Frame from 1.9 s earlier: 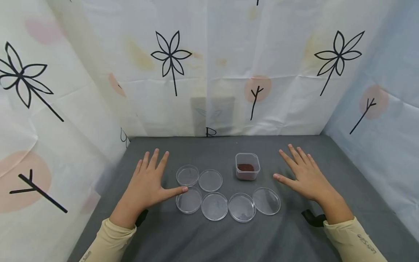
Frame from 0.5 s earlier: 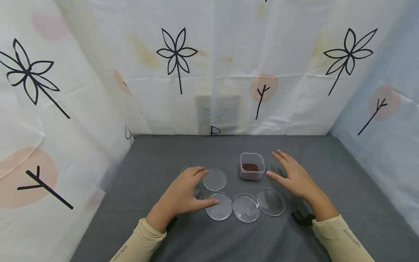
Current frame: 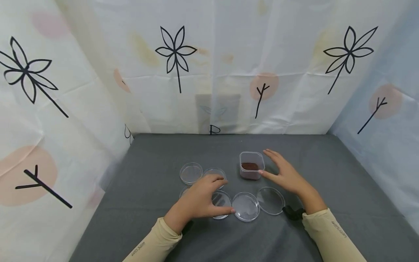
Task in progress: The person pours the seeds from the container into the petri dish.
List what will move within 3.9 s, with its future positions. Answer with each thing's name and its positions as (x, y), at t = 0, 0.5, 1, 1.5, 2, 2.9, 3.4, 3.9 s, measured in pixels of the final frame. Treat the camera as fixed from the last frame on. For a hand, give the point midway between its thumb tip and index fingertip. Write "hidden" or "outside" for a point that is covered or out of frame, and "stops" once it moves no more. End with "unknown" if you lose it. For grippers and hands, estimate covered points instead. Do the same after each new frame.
clear square plastic seed container: (251, 165) (251, 165) (252, 164) (252, 165) (254, 166) (262, 168) (270, 180) (266, 188)
left hand: (231, 198) (244, 205) (248, 209) stops
right hand: (261, 162) (257, 161) (255, 161) (255, 162) (256, 163) (263, 167) (272, 181) (265, 189)

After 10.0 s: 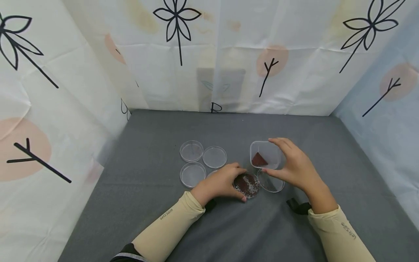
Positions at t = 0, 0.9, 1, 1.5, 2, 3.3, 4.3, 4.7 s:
clear square plastic seed container: (265, 155) (261, 146) stops
clear round petri dish lid: (270, 179) (270, 179) (270, 179) (270, 179) (271, 180) (272, 175) (257, 183) (253, 184)
right hand: (267, 156) (264, 143) (265, 143) (273, 149) (275, 180) (274, 175) (256, 188) (253, 189)

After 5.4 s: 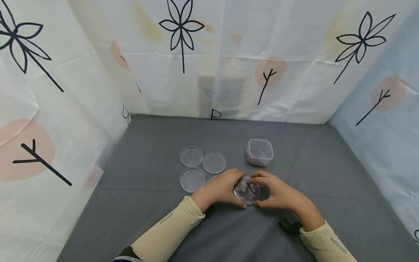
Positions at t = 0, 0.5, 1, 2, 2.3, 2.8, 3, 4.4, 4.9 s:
left hand: (246, 191) (246, 192) (247, 192) (227, 164) (201, 152) (188, 155) stops
right hand: (250, 194) (251, 195) (252, 196) (260, 166) (267, 157) (264, 152) (263, 152) (264, 153) (260, 150)

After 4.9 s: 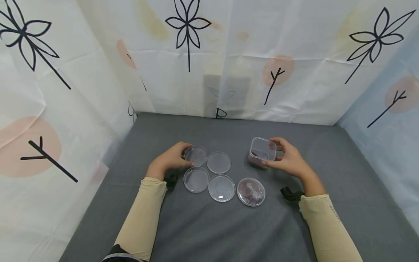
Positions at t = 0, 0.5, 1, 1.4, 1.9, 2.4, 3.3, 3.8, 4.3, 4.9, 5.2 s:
clear square plastic seed container: (263, 152) (255, 147) (244, 143) (230, 141) (214, 143) (208, 144) (203, 147) stops
right hand: (266, 151) (259, 146) (247, 143) (231, 141) (214, 143) (208, 145) (201, 147) (200, 146) stops

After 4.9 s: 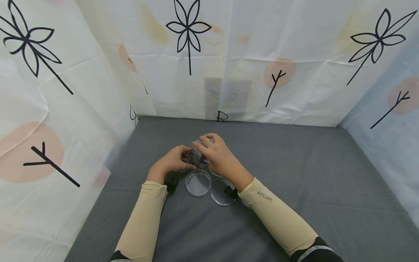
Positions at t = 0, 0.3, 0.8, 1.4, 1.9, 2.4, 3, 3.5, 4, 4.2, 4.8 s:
clear square plastic seed container: (202, 151) (202, 150) (206, 147) (246, 134) (276, 142) (280, 148) stops
clear round petri dish lid: (215, 170) (215, 170) (215, 170) (215, 170) (215, 170) (215, 170) (215, 170) (215, 170) (215, 170) (227, 165) (229, 165)
right hand: (199, 149) (199, 150) (208, 145) (250, 134) (278, 140) (284, 145) (283, 145) (259, 143) (230, 164) (228, 167) (228, 167)

